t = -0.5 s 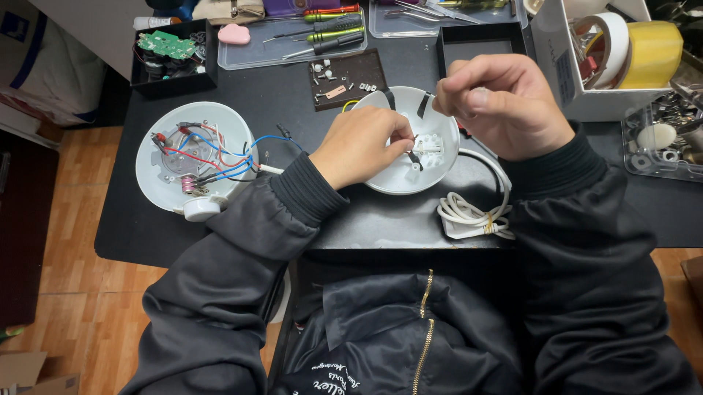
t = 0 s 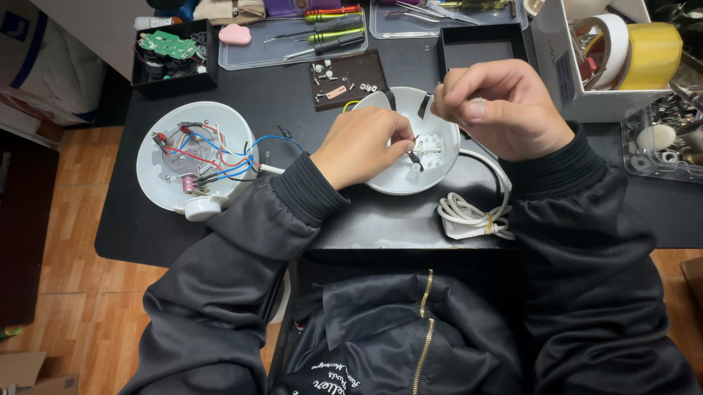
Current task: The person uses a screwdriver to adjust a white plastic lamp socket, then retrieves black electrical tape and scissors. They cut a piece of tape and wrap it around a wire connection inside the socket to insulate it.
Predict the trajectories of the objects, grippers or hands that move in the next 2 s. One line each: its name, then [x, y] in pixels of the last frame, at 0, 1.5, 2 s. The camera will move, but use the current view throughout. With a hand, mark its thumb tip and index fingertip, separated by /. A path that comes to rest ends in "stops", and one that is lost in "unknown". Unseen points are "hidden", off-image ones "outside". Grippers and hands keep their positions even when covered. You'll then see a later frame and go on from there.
right hand: [467, 113]/[451, 105] [413, 112]/[425, 125] [421, 139]/[419, 132]

